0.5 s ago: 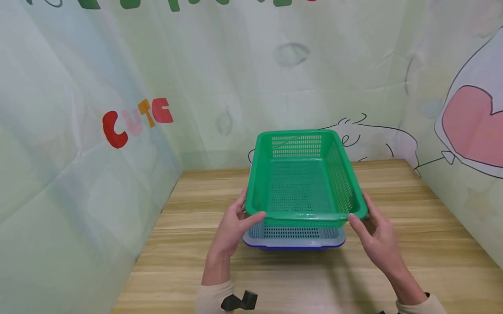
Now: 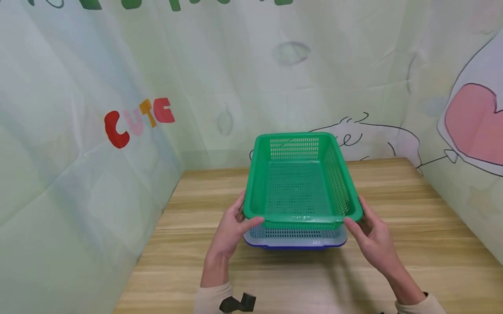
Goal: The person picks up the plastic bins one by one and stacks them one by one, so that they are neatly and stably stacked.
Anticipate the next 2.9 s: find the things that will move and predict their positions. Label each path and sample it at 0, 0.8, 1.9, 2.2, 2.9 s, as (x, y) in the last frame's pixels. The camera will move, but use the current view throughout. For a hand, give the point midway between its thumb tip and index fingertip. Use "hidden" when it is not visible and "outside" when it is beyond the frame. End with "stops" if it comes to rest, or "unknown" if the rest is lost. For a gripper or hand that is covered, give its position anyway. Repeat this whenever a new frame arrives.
green perforated plastic basket: (300, 180) (295, 189) (294, 195) stops
left hand: (248, 200) (246, 206) (244, 214) (244, 215) (246, 220)
right hand: (339, 204) (335, 212) (331, 219) (331, 220) (330, 223)

